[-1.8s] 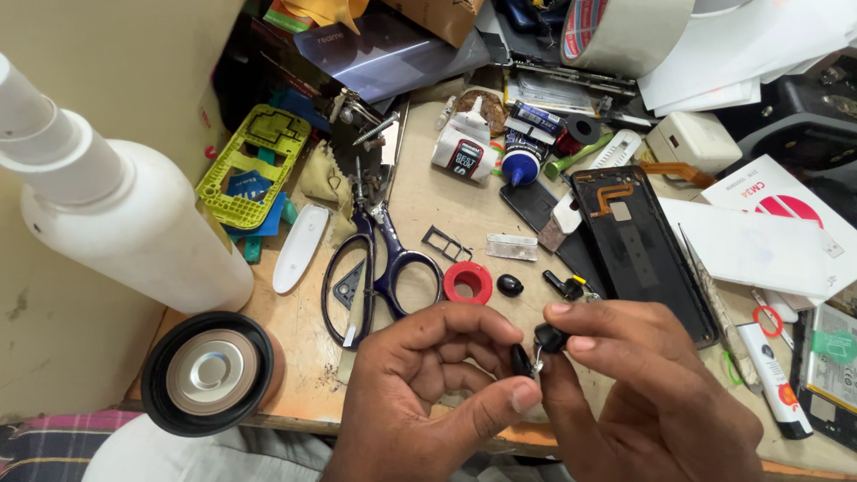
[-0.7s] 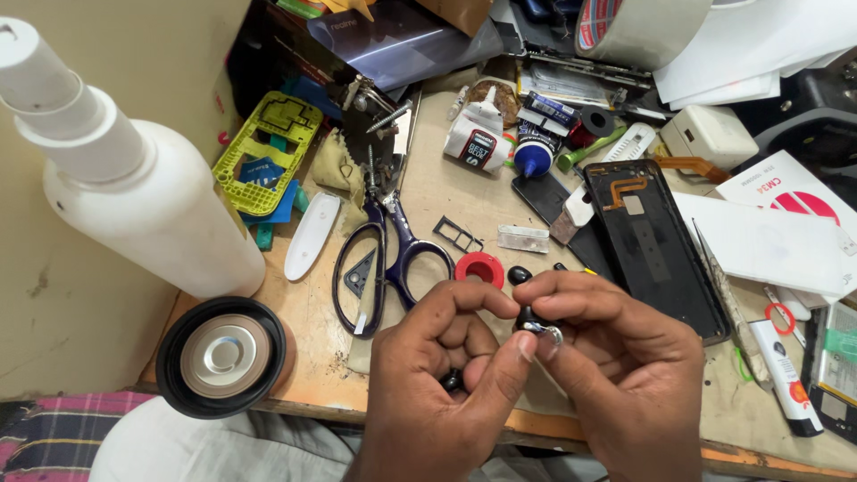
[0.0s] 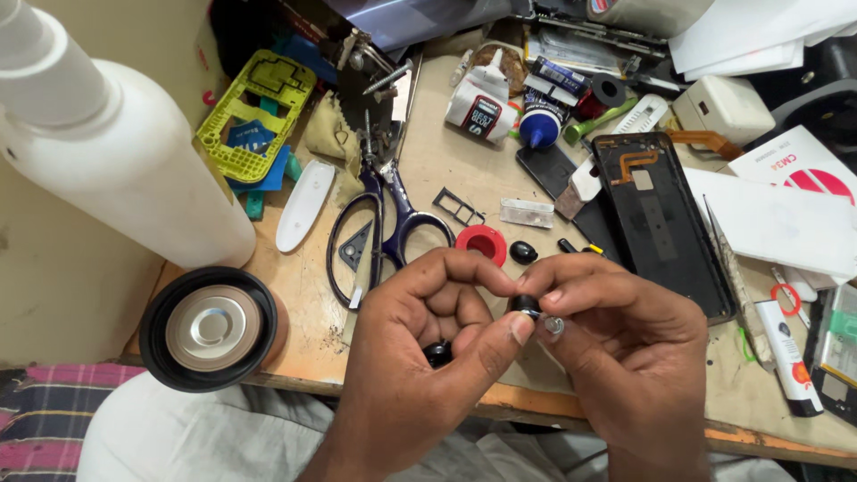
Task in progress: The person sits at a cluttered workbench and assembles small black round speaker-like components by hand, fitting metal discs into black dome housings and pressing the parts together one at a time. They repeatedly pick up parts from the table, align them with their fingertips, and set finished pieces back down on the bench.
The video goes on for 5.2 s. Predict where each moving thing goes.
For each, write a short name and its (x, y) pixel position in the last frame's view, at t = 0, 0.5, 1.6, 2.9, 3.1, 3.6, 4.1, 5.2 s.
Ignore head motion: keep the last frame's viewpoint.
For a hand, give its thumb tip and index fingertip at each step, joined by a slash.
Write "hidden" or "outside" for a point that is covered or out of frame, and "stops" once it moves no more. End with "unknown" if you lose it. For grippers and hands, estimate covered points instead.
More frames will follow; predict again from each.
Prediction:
black earbud body with stem and wired speaker disc: (526, 307) (528, 311) (534, 296) (558, 284) (558, 285) (555, 301) (558, 319) (551, 328)
black dome earbud cap: (437, 353) (441, 354) (445, 345) (502, 300) (502, 313) (508, 316) (501, 319) (510, 313)
left hand: (519, 329)/(508, 296) (526, 331)/(514, 306) (502, 318)/(507, 287) (501, 317)/(524, 271) (509, 320)/(525, 289) (515, 330)/(505, 297) (515, 337)/(514, 300) (510, 340)/(507, 248)
right hand: (546, 326)/(550, 308) (565, 335)/(551, 322) (550, 321)/(548, 294) (567, 302)/(562, 268) (568, 304)/(563, 267) (558, 318)/(554, 288) (558, 333)/(554, 311) (541, 327)/(541, 302)

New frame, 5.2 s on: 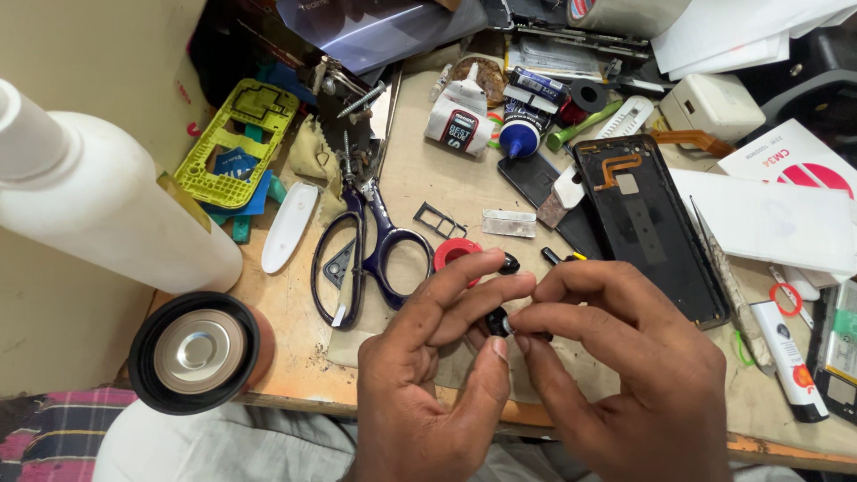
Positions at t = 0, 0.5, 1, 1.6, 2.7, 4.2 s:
left hand: (498, 349)/(491, 257) (506, 343)/(478, 260) (503, 347)/(489, 270) (500, 353)/(496, 294) (499, 349)/(494, 307) (501, 355)/(496, 312)
right hand: (530, 334)/(527, 309) (525, 337)/(525, 313) (528, 339)/(529, 315) (531, 353)/(524, 326) (526, 356)/(518, 319) (527, 358)/(527, 326)

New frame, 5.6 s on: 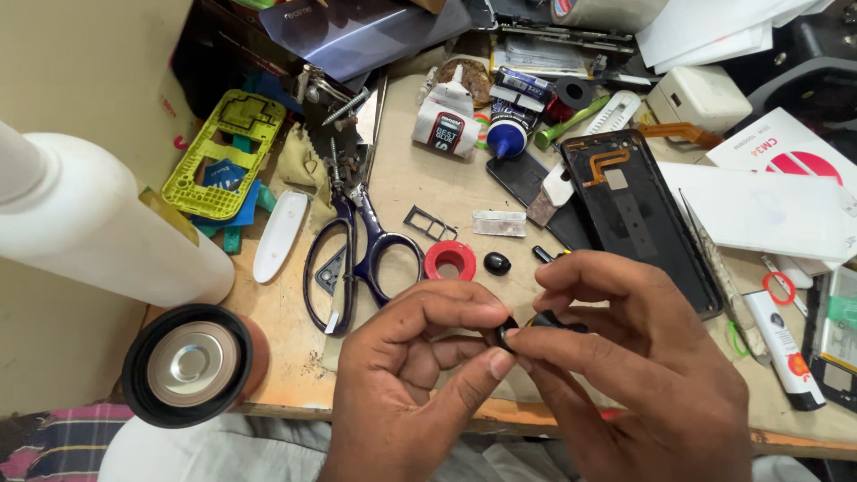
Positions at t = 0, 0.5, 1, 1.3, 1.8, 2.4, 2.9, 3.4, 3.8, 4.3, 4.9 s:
black earbud body with stem and wired speaker disc: (548, 321) (539, 327) (535, 326) (539, 325) (544, 328) (540, 331) (541, 335) (546, 333) (543, 335) (540, 337) (543, 345)
black dome earbud cap: (506, 333) (509, 335) (513, 335) (517, 334) (519, 337) (520, 334) (523, 336) (524, 340) (524, 337) (517, 341) (526, 346)
left hand: (502, 358)/(495, 316) (504, 362)/(498, 321) (510, 362)/(502, 316) (514, 359)/(506, 313) (518, 365)/(510, 318) (520, 360)/(520, 315) (523, 360)/(527, 314) (528, 365)/(526, 316) (525, 366)/(521, 317) (519, 366)/(513, 317) (525, 369)/(522, 324)
right hand: (524, 353)/(516, 327) (550, 349)/(543, 301) (552, 345)/(546, 298) (563, 346)/(548, 306) (560, 353)/(550, 311) (549, 353)/(544, 319) (551, 357)/(545, 322) (557, 354)/(554, 306) (553, 353)/(547, 320) (547, 361)/(549, 332) (543, 364)/(555, 322)

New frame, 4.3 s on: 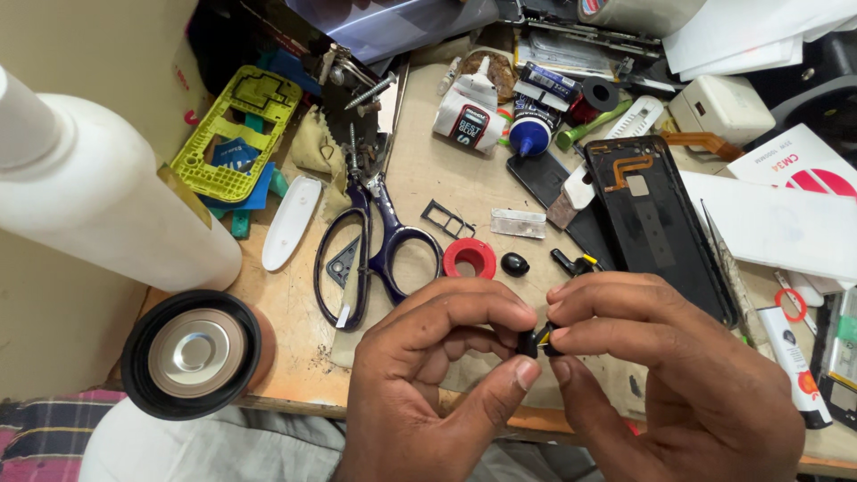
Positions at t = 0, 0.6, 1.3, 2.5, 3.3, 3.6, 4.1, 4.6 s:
black dome earbud cap: (528, 344) (536, 350) (538, 347) (542, 348) (537, 344) (538, 346) stops
left hand: (528, 369)/(524, 320) (534, 373)/(533, 327) (540, 377)/(534, 326) (535, 373)/(538, 325) (532, 369)/(533, 324) (538, 373)/(535, 330) (538, 377)/(547, 332) (537, 371)/(550, 322)
right hand: (557, 366)/(563, 337) (553, 369)/(571, 327) (579, 358)/(569, 322) (585, 344)/(577, 325) (570, 365)/(569, 319) (569, 369)/(567, 315) (586, 364)/(572, 330) (600, 344)/(583, 333)

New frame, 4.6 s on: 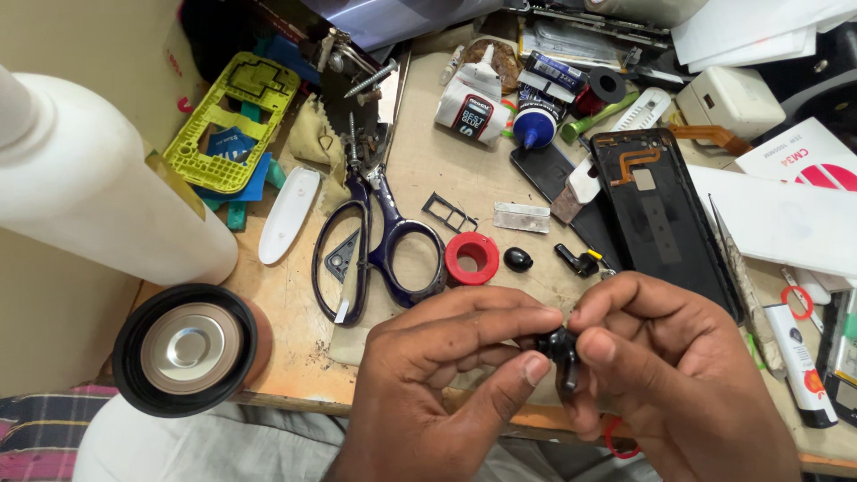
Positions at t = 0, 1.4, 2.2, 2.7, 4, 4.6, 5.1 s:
left hand: (538, 367)/(552, 317) (539, 353)/(539, 310) (541, 357)/(545, 308) (543, 359)/(549, 311) (548, 369)/(547, 333) stops
right hand: (601, 340)/(584, 328) (586, 349)/(571, 312) (591, 349)/(580, 314) (588, 357)/(579, 315) (589, 363)/(587, 324) (586, 358)/(585, 328) (595, 347)/(590, 321)

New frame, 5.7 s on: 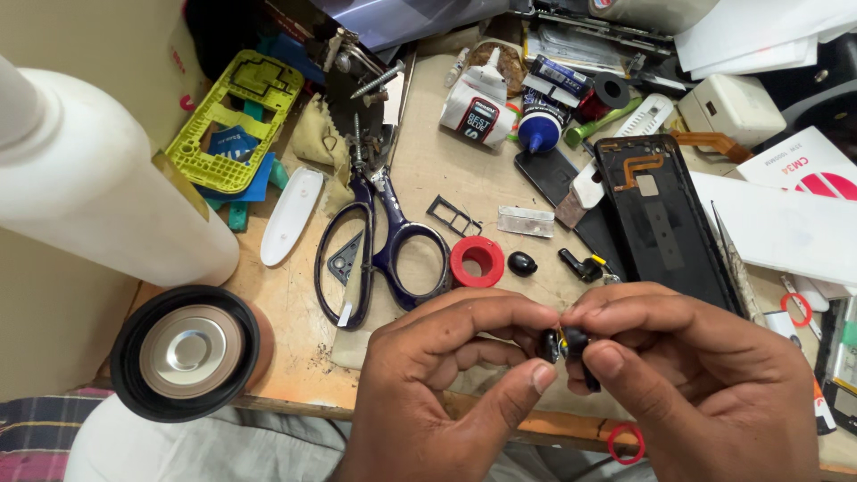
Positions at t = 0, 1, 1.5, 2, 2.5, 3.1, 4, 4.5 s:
black earbud body with stem and wired speaker disc: (576, 343) (575, 346) (572, 351) (570, 348) (570, 340) (565, 346) (554, 345) (557, 355)
right hand: (599, 350)/(594, 325) (597, 368)/(606, 347) (593, 369)/(601, 345) (593, 361)/(592, 325) (594, 352)/(591, 319) (586, 364)/(586, 329) (559, 371)/(574, 331) (561, 380)/(572, 347)

